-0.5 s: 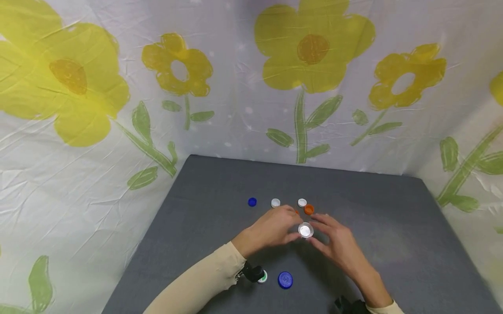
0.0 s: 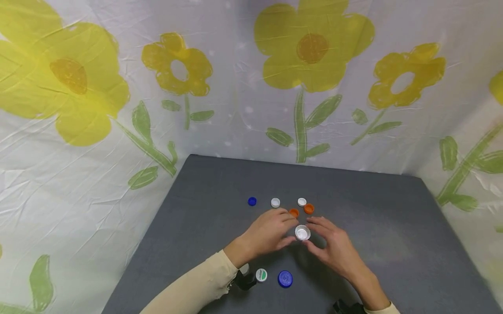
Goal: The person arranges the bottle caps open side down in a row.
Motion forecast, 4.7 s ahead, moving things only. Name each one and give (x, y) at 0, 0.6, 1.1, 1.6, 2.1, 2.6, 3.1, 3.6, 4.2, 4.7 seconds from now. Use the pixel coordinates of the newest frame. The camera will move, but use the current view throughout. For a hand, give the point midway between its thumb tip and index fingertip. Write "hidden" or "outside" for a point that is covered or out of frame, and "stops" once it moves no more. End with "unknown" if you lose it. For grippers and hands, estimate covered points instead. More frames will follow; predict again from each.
large white bottle cap: (303, 233) (301, 233) (299, 233) (303, 234) (311, 244) (312, 266) (311, 278) stops
left hand: (293, 231) (293, 232) (290, 234) (292, 233) (301, 244) (302, 265) (299, 276) (298, 278) (299, 275) (284, 252)
right hand: (299, 234) (297, 233) (298, 232) (301, 236) (308, 245) (308, 265) (305, 277) (304, 280) (304, 276) (304, 254)

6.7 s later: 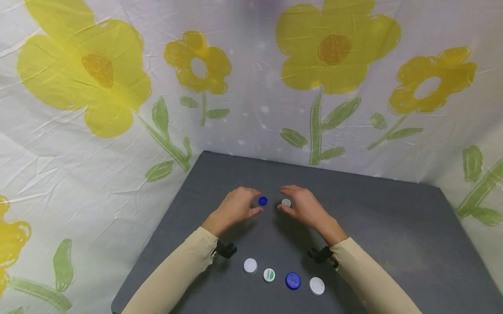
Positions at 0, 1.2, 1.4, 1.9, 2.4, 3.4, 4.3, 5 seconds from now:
small blue bottle cap: (263, 201) (262, 201) (263, 201) (262, 201) (267, 200) (273, 217) (273, 226) (271, 228)
left hand: (257, 202) (255, 201) (255, 203) (255, 203) (259, 200) (266, 218) (266, 227) (264, 232)
right hand: (274, 198) (263, 202) (263, 204) (261, 201) (264, 199) (269, 216) (268, 227) (268, 228)

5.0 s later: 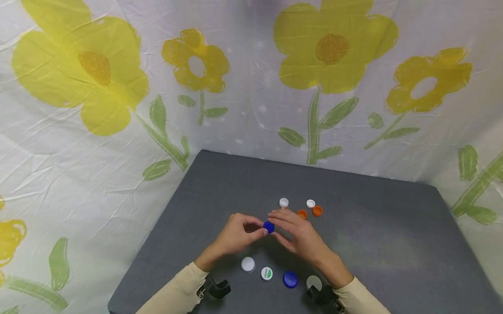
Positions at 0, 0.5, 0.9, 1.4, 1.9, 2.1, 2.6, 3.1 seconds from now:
small blue bottle cap: (269, 227) (264, 223) (257, 232) (254, 239) stops
left hand: (262, 230) (258, 223) (250, 232) (248, 240) (247, 241) (247, 236) (260, 211) (269, 198)
right hand: (266, 227) (261, 223) (254, 231) (252, 241) (253, 244) (256, 237) (281, 210) (283, 201)

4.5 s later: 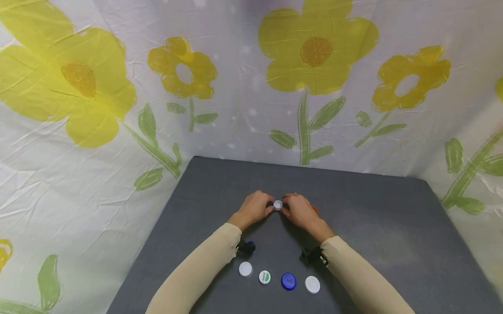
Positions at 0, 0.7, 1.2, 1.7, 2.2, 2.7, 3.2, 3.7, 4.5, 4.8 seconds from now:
small white bottle cap: (277, 205) (278, 209) (276, 219) (277, 229) (277, 231) (274, 228) (273, 232) (272, 232) (267, 247) (267, 248)
left hand: (271, 205) (270, 210) (268, 219) (269, 229) (269, 231) (267, 230) (266, 232) (264, 234) (258, 247) (258, 248)
right hand: (276, 206) (276, 211) (275, 221) (273, 229) (273, 231) (272, 231) (271, 231) (268, 234) (264, 247) (264, 249)

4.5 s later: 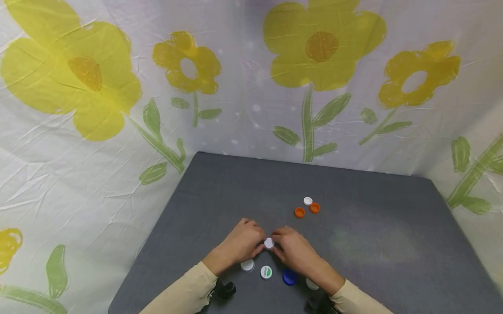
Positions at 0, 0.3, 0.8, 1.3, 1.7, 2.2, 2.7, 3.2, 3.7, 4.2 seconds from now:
orange bottle cap: (299, 213) (299, 213) (299, 213) (299, 213) (299, 213) (301, 213) (300, 212) (301, 212) (298, 216) (292, 226)
left hand: (260, 243) (260, 244) (259, 234) (276, 215) (285, 209) (288, 213) (289, 213) (290, 212) (289, 216) (284, 226)
right hand: (266, 243) (266, 245) (276, 236) (294, 216) (300, 210) (300, 211) (299, 213) (298, 212) (296, 217) (289, 227)

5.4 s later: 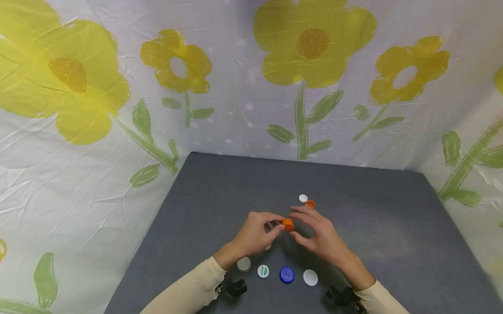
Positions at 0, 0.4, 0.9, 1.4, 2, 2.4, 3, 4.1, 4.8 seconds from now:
orange bottle cap: (288, 225) (289, 225) (289, 229) (288, 242) (287, 245) stops
left hand: (280, 224) (280, 223) (282, 230) (280, 241) (278, 246) (279, 241) (291, 214) (298, 208) (298, 207)
right hand: (285, 225) (286, 226) (287, 230) (285, 241) (286, 246) (290, 240) (304, 214) (309, 206) (307, 208)

